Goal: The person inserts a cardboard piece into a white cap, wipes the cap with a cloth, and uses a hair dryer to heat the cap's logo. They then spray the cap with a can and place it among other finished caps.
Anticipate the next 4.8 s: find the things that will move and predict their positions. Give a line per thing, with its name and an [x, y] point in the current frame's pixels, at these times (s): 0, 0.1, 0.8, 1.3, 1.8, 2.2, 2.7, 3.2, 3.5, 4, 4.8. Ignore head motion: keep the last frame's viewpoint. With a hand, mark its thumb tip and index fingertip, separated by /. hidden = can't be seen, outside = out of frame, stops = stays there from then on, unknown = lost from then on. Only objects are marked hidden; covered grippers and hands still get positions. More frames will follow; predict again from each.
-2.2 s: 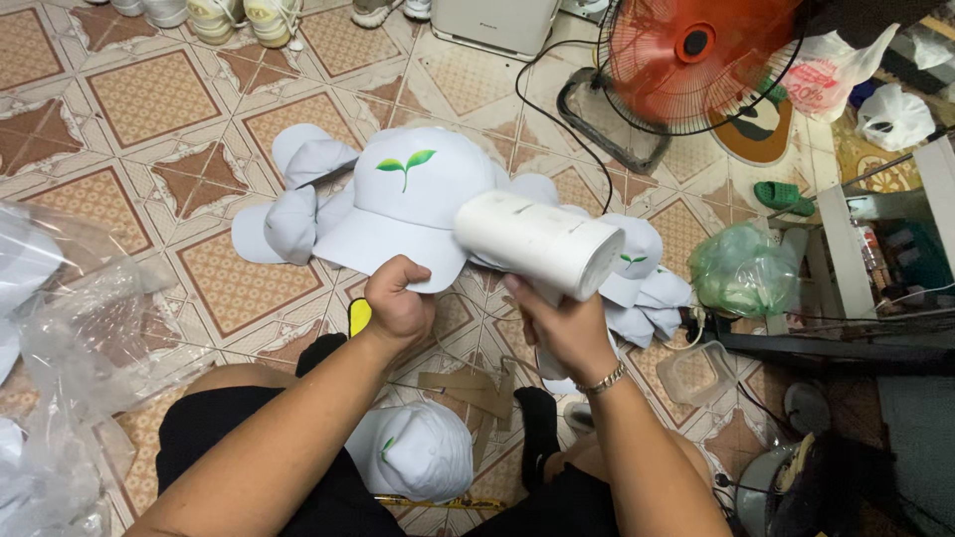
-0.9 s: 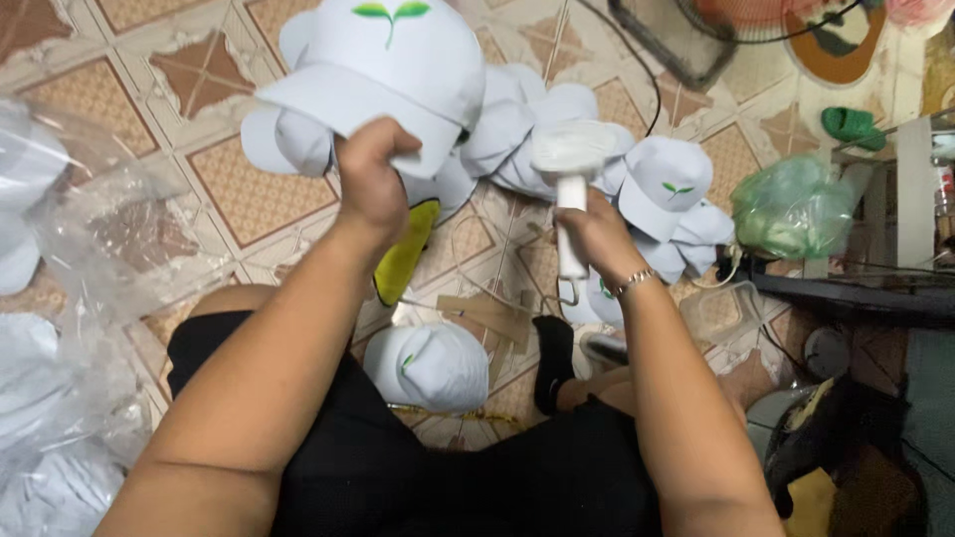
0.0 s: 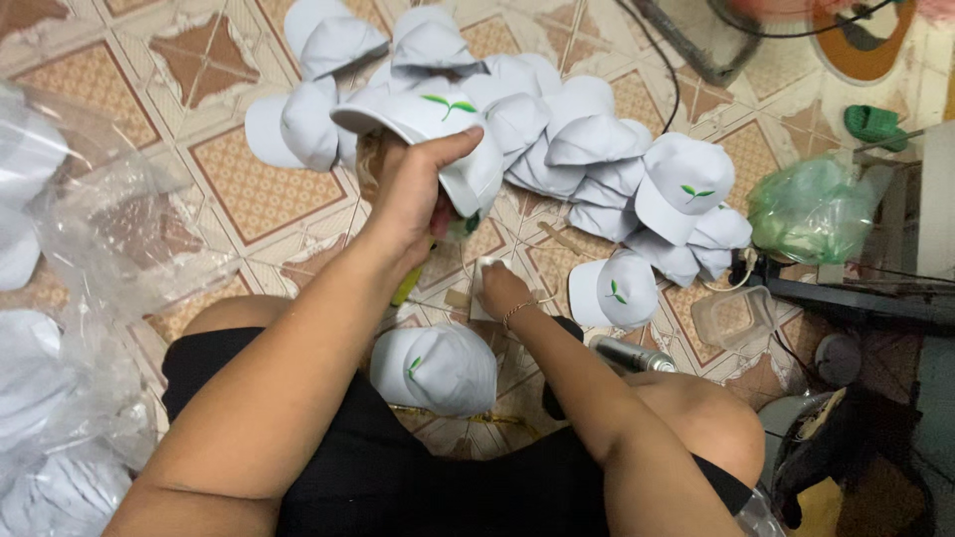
white cap with green sprout logo: [430, 131] [436, 145] outside outside [662, 528] outside [559, 398] [506, 341] [469, 337] [496, 397] [454, 444]
white handheld dryer: [486, 291] [520, 295] stops
green and brown cloth bundle: [410, 186] [423, 190] [470, 412] [468, 422] [426, 486] [389, 240] [482, 269] stops
silver spray can: [630, 355] [630, 355] [630, 355] [630, 355] hidden hidden hidden [654, 347] [691, 360] outside outside
left hand: [470, 137]/[469, 156] [479, 123]/[484, 162] outside outside outside [407, 359]/[388, 330] [548, 504]/[561, 415] [495, 453]/[501, 353] [447, 438]/[439, 344] [466, 531]/[457, 360] outside/[428, 435]
right hand: [481, 292]/[487, 275] [483, 251]/[488, 239] [637, 519]/[626, 470] outside/[596, 535] outside/[732, 501] outside [599, 489]/[615, 475] [619, 339]/[679, 339] [689, 358]/[717, 352] [918, 514]/[835, 436] outside/[777, 446]

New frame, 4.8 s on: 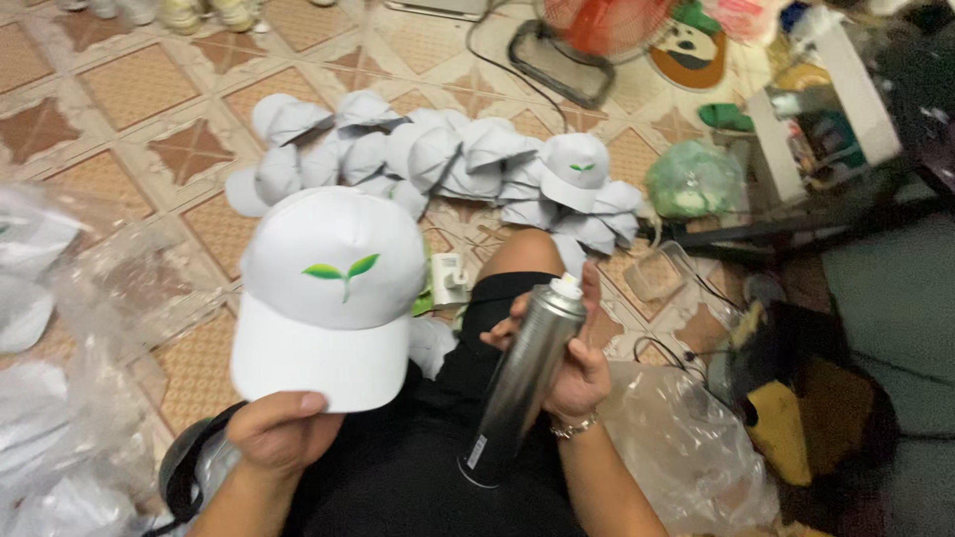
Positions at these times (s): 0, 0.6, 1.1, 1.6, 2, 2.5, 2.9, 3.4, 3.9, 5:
white cap with green sprout logo: [331, 295] [307, 313] [305, 316] [320, 322] [325, 321] [326, 303] [329, 304] [275, 238] [280, 236] [490, 292]
silver spray can: [522, 380] [477, 332] [456, 344] [443, 342] [478, 290] [412, 337] [434, 322] [655, 337] [603, 388] [611, 367]
left hand: [309, 398]/[318, 302] [297, 405]/[318, 306] [281, 411]/[310, 304] [312, 439]/[333, 333] [323, 453]/[340, 356] [378, 438]/[374, 416] [383, 433]/[381, 413] [298, 359]/[295, 326] [305, 340]/[253, 285] [452, 410]/[450, 344]
right hand: [568, 348]/[576, 274] [455, 345]/[472, 293] [443, 350]/[457, 294] [427, 353]/[433, 303] [445, 317]/[463, 253] [406, 338]/[397, 271] [408, 349]/[407, 289] [659, 313]/[717, 292] [584, 385]/[614, 375] [494, 359]/[483, 386]

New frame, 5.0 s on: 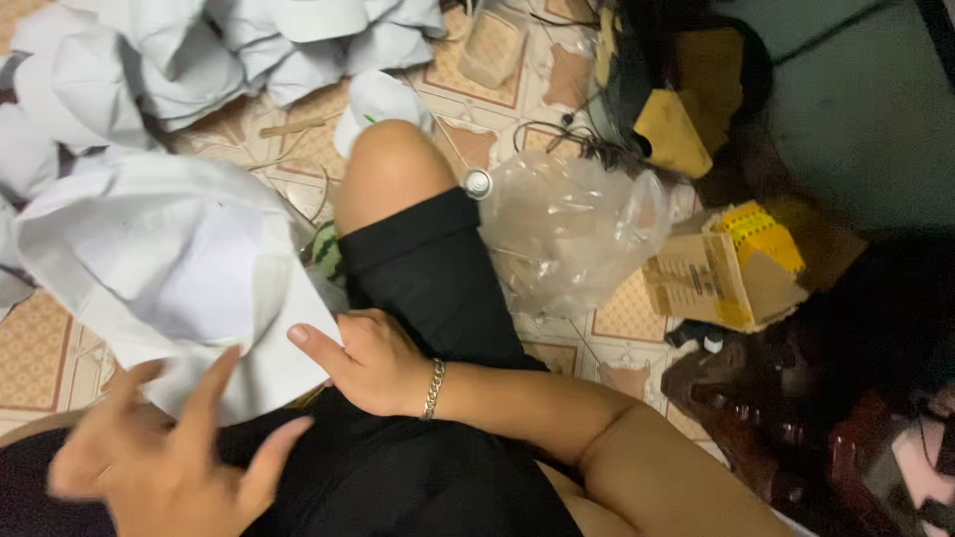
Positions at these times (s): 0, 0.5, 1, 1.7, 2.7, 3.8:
white cap with green sprout logo: [187, 283] [173, 332] [179, 360] [169, 337] outside outside
small brown cardboard piece: hidden hidden hidden [588, 241] [236, 510] [214, 506]
clear plastic bag: [570, 231] [570, 231] [535, 225] [577, 218] [592, 465] [592, 465]
left hand: [287, 420]/[214, 365] [294, 383]/[291, 351] [342, 314]/[334, 287] [307, 393]/[298, 359] [212, 523]/[192, 486] outside
right hand: [292, 333]/[313, 355] [563, 208]/[552, 205] [521, 224]/[517, 224] [590, 235]/[579, 228] [262, 501]/[256, 478] [277, 440]/[265, 428]

